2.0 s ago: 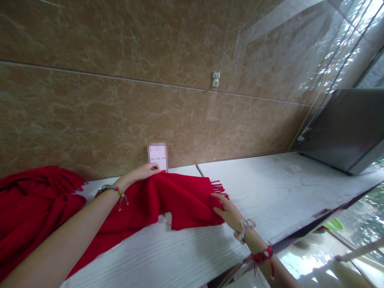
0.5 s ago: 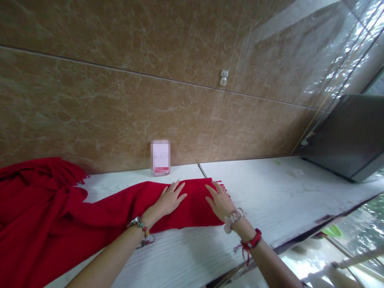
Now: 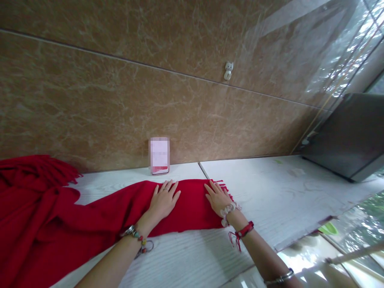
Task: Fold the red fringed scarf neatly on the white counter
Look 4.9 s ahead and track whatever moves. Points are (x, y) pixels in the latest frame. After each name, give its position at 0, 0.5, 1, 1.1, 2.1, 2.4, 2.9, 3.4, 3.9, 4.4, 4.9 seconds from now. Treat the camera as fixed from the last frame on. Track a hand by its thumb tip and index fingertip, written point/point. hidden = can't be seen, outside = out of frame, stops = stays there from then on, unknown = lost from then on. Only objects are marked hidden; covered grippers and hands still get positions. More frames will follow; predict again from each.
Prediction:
red fringed scarf: (123, 212) (117, 214) (115, 216) (115, 216) (115, 220) (116, 220) (117, 220) (118, 220) (118, 222) (119, 221) (120, 226)
left hand: (178, 193)/(177, 183) (174, 193)/(173, 183) (174, 192)/(172, 184) (173, 193)/(172, 184) (183, 199)/(181, 188) (182, 199)/(180, 187) (182, 199)/(180, 188) (182, 200)/(180, 188) (183, 199)/(180, 188) (182, 199)/(180, 188) (186, 204)/(185, 192)
right hand: (206, 195)/(203, 185) (192, 192)/(194, 183) (190, 195)/(190, 182) (184, 204)/(184, 191) (185, 193)/(184, 182) (208, 186)/(206, 179) (201, 197)/(198, 186) (234, 193)/(230, 185) (197, 191)/(195, 182) (203, 186)/(202, 176) (201, 197)/(197, 186)

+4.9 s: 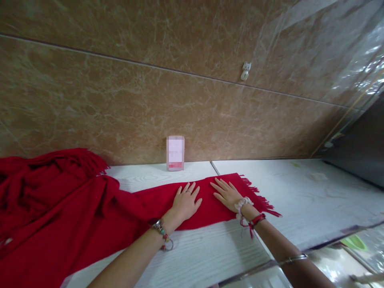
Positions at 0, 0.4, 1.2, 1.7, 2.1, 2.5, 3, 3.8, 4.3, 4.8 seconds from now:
red fringed scarf: (143, 213) (152, 207) (158, 209) (156, 212) (154, 212) (148, 207) (149, 208) (149, 207) (152, 207) (153, 207)
left hand: (200, 199)/(199, 188) (199, 200)/(199, 189) (135, 198)/(132, 174) (110, 209)/(108, 184) (93, 201)/(95, 177) (20, 173)/(44, 160) (120, 225)/(140, 194) (120, 206)/(131, 207) unknown
right hand: (214, 194)/(210, 183) (232, 189)/(228, 180) (173, 211)/(169, 191) (183, 201)/(169, 196) (182, 204)/(174, 194) (186, 202)/(172, 194) (183, 202)/(172, 196) (184, 197)/(175, 194) (181, 210)/(173, 203) (199, 182)/(197, 182)

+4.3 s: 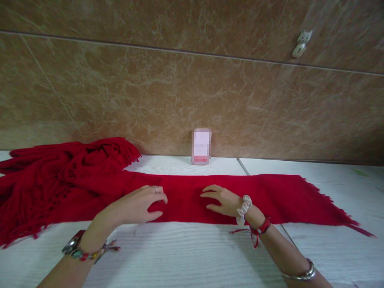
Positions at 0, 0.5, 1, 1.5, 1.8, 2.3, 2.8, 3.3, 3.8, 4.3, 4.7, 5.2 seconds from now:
right hand: (208, 206)/(199, 197) (226, 179)/(223, 179) (227, 176)/(225, 178) (229, 177)/(228, 179) (232, 172)/(229, 174) (232, 171)/(229, 173) (228, 176)/(225, 173) (232, 174)/(228, 170) (216, 188)/(212, 178) (218, 187)/(214, 178) (215, 224)/(204, 203) (217, 209)/(209, 209)

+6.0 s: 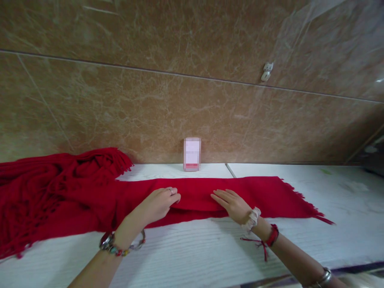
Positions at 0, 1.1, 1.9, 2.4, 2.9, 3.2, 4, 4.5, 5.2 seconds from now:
left hand: (165, 201)/(175, 206) (154, 220)/(168, 224) (191, 213)/(196, 205) (193, 225)/(200, 210) (211, 202)/(211, 191) (209, 203)/(205, 189) (196, 193)/(190, 184) unknown
right hand: (226, 202)/(210, 195) (226, 219)/(213, 213) (226, 217)/(217, 213) (234, 222)/(223, 211) (230, 202)/(223, 195) (215, 203)/(213, 190) (213, 190)/(212, 181) (204, 194)/(203, 183) (203, 194)/(203, 181)

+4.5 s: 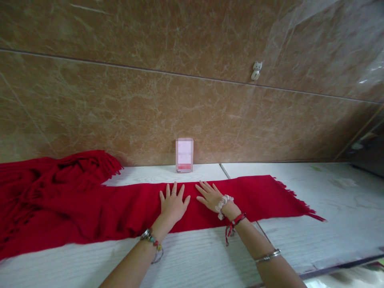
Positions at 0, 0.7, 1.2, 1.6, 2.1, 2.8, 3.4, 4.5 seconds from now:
right hand: (197, 196)/(196, 185) (196, 196)/(196, 183) (212, 187)/(217, 177) (203, 194)/(203, 184) (194, 200)/(193, 188) unknown

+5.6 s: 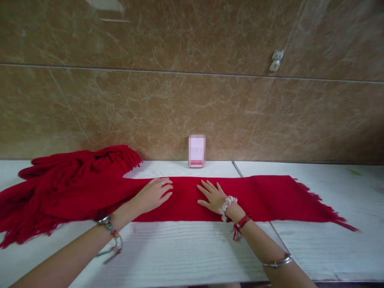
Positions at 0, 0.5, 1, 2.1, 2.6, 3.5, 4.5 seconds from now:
left hand: (170, 192)/(173, 190) (188, 190)/(190, 181) (191, 195)/(193, 184) (195, 198)/(192, 183) (190, 191)/(189, 180) (191, 192)/(189, 182) (196, 199)/(198, 186)
right hand: (197, 201)/(197, 186) (198, 219)/(199, 189) (202, 208)/(204, 186) (203, 197)/(204, 185) (204, 191)/(201, 182) (217, 189)/(218, 180) (213, 197)/(213, 184)

